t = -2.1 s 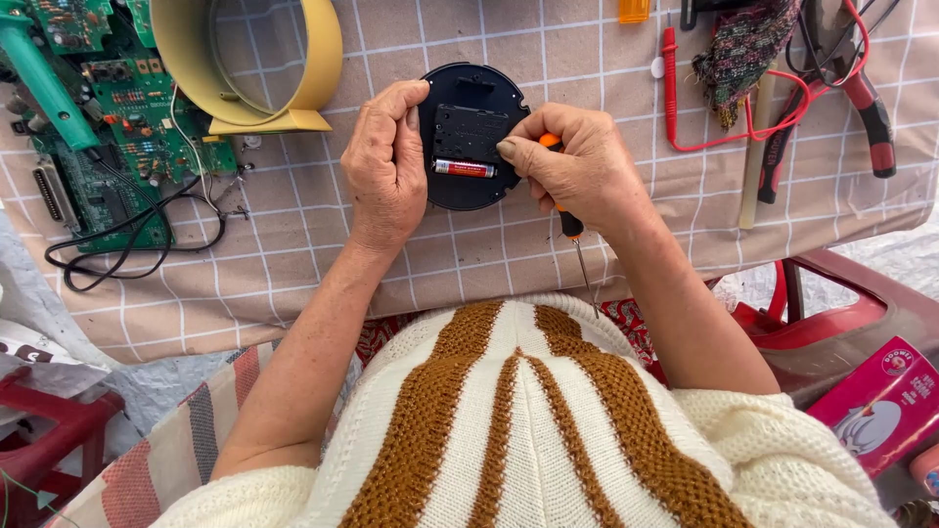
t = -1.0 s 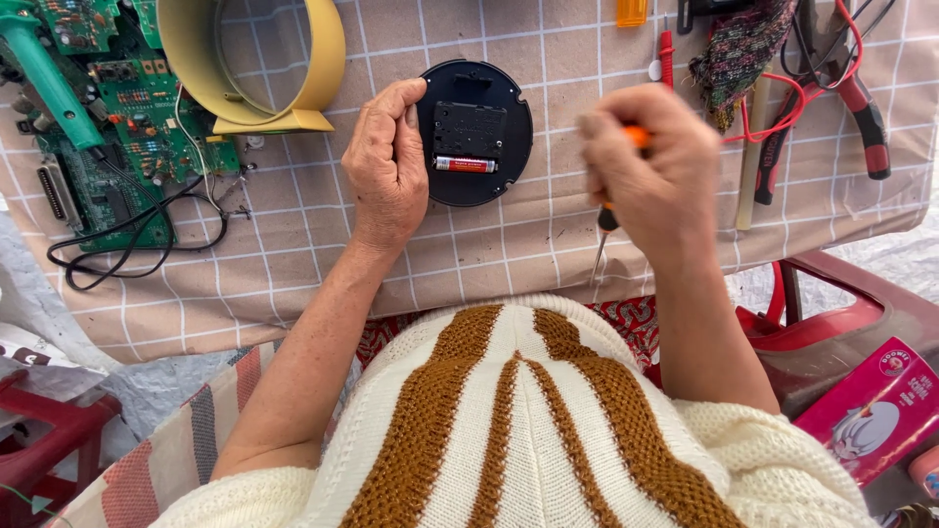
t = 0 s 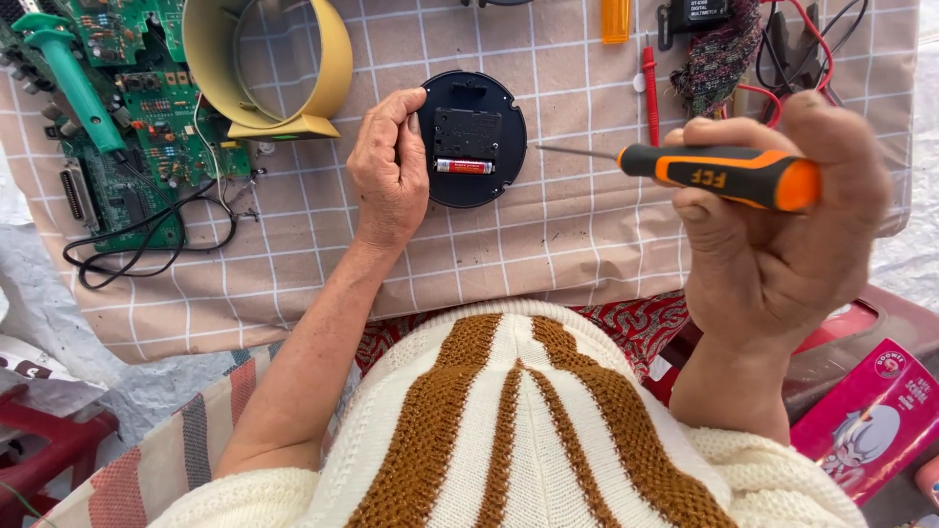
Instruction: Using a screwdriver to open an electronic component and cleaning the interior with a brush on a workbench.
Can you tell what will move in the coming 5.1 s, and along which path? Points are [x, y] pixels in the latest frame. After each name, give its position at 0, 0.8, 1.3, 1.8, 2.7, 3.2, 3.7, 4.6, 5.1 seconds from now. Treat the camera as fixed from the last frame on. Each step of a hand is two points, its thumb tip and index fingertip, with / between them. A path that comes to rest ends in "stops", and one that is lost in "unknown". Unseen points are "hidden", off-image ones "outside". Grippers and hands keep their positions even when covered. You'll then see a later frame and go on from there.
orange and black screwdriver: [675, 166] [613, 153] [607, 149] [624, 146] [614, 147] [623, 146] [617, 147] [615, 142] [610, 151]
right hand: [691, 199]/[800, 117] [627, 182]/[705, 108] [617, 175]/[688, 103] [640, 176]/[722, 109] [626, 173]/[701, 109] [640, 173]/[717, 108] [630, 175]/[705, 111] [663, 176]/[687, 100] [616, 192]/[681, 127]

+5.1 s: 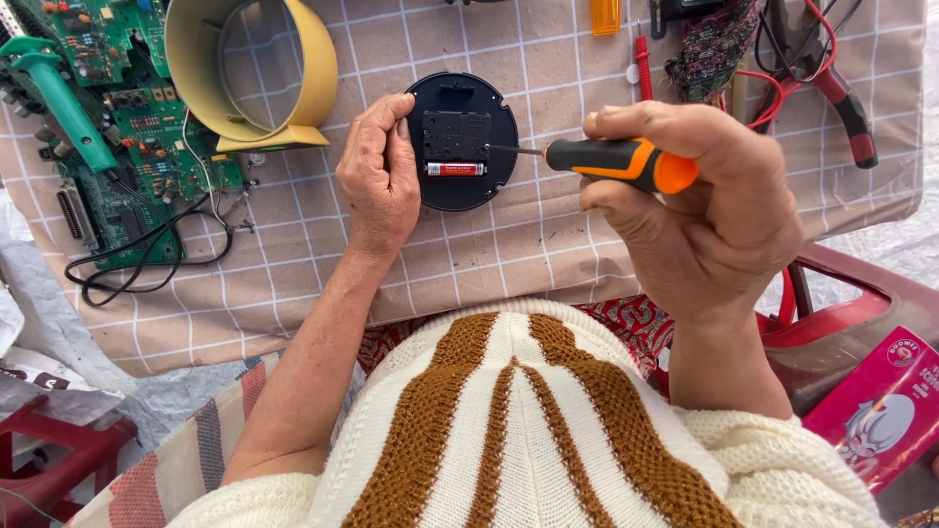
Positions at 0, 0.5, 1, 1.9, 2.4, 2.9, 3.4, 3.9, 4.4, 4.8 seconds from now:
orange and black screwdriver: [591, 157] [594, 150] [599, 134] [598, 146] [598, 146] [598, 150] [593, 150] [592, 143] [585, 147] [580, 161]
right hand: [600, 199]/[664, 130] [607, 193]/[680, 114] [661, 157]/[679, 80] [613, 176]/[692, 112] [608, 179]/[692, 119] [595, 184]/[693, 125] [596, 186]/[672, 123] [618, 176]/[665, 104] [610, 186]/[643, 117] [611, 202]/[633, 134]

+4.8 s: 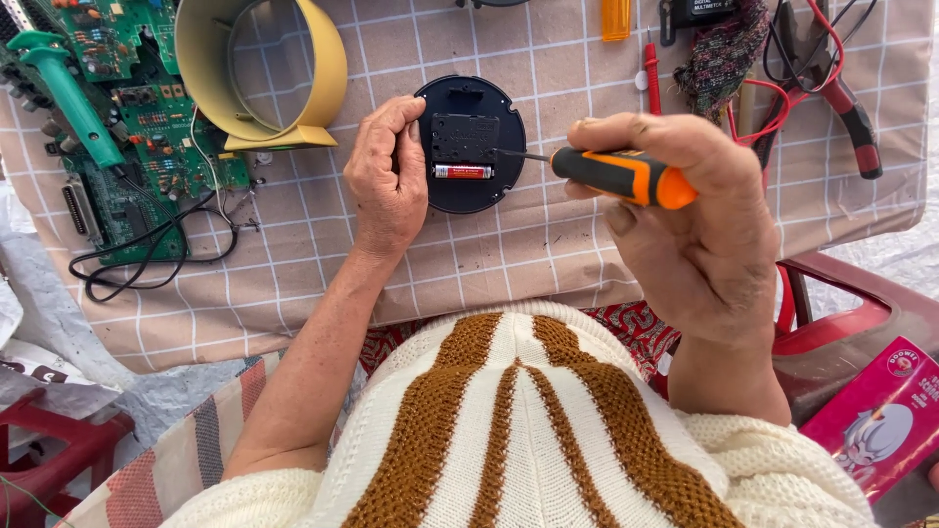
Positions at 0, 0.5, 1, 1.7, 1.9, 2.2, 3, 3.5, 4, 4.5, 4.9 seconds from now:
orange and black screwdriver: [594, 169] [591, 169] [590, 174] [590, 184] [592, 187] [597, 190] [645, 175] [625, 170] [652, 182] [641, 199] [640, 182]
right hand: [623, 210]/[649, 145] [620, 215]/[649, 151] [599, 210]/[634, 142] [589, 218]/[624, 176] [568, 232]/[648, 174] [588, 219]/[614, 169] [635, 190]/[703, 151] [604, 183]/[669, 145] [661, 189]/[694, 156] [645, 199]/[677, 179] [667, 170]/[680, 154]

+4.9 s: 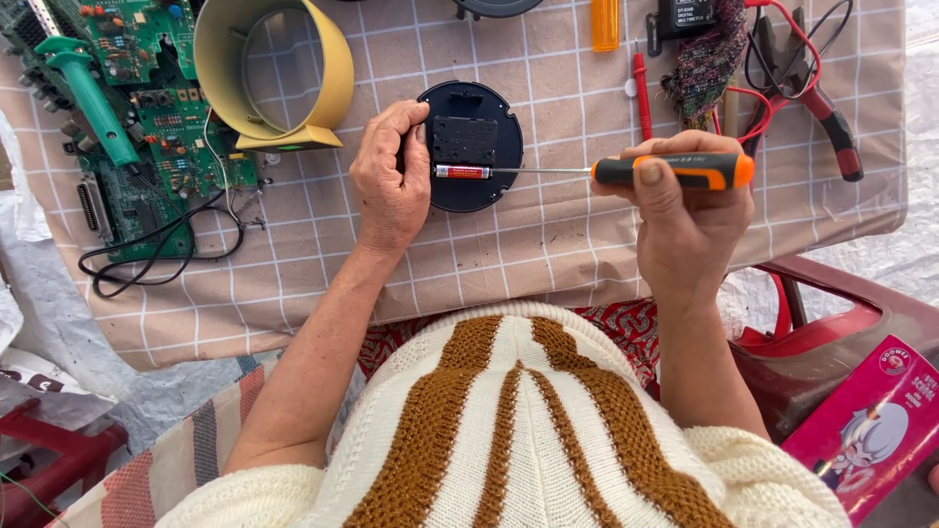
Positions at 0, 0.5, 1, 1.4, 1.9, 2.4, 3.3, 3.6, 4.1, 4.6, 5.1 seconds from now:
orange and black screwdriver: [628, 172] [624, 153] [613, 151] [608, 149] [606, 143] [621, 156] [621, 174] [621, 180] [610, 187] [625, 163] [619, 157]
right hand: [652, 158]/[665, 145] [677, 126]/[665, 133] [666, 120]/[650, 133] [657, 119]/[641, 134] [659, 114]/[642, 130] [671, 133]/[663, 137] [650, 164]/[667, 153] [645, 173]/[657, 161] [616, 185]/[642, 169] [662, 150]/[669, 145] [666, 136]/[662, 136]

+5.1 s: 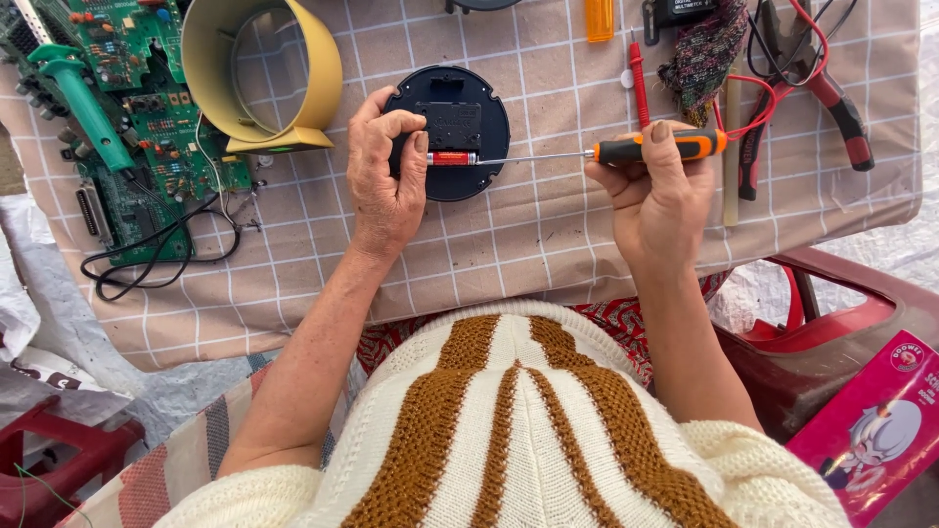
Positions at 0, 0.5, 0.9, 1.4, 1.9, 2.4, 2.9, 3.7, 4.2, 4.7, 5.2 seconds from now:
orange and black screwdriver: [612, 153] [603, 172] [609, 149] [595, 145] [634, 161] [627, 158] [617, 139] [611, 132] [627, 152] [619, 150] [614, 163]
left hand: [416, 136]/[418, 121] [440, 169]/[422, 132] [447, 170]/[422, 127] [456, 171]/[436, 135] [456, 170]/[434, 132] [454, 169]/[432, 135] [452, 167]/[430, 130] stops
right hand: [659, 129]/[657, 130] [625, 172]/[647, 149] [662, 126]/[655, 134] [641, 119]/[629, 131] [673, 148]/[686, 140] [662, 145]/[677, 137] [669, 111]/[662, 122] [665, 102]/[651, 121] [581, 150]/[592, 136] [552, 138]/[548, 144] [518, 143]/[512, 150]

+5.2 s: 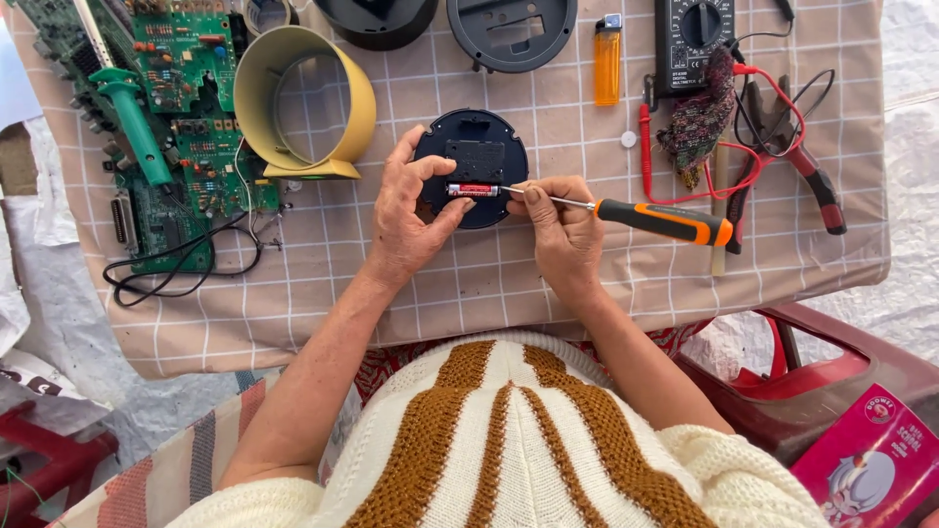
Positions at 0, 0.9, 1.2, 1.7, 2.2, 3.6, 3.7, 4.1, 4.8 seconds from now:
orange and black screwdriver: [616, 211] [623, 176] [602, 183] [620, 200] [622, 179] [624, 167] [623, 167] [627, 176] [621, 181]
right hand: [531, 187]/[525, 192] [541, 172]/[532, 180] [511, 185]/[509, 194] [534, 183]/[528, 189] [525, 172]/[520, 182] [531, 165]/[526, 176] [533, 166]/[526, 177] [537, 167]/[528, 176] [525, 170]/[519, 178]

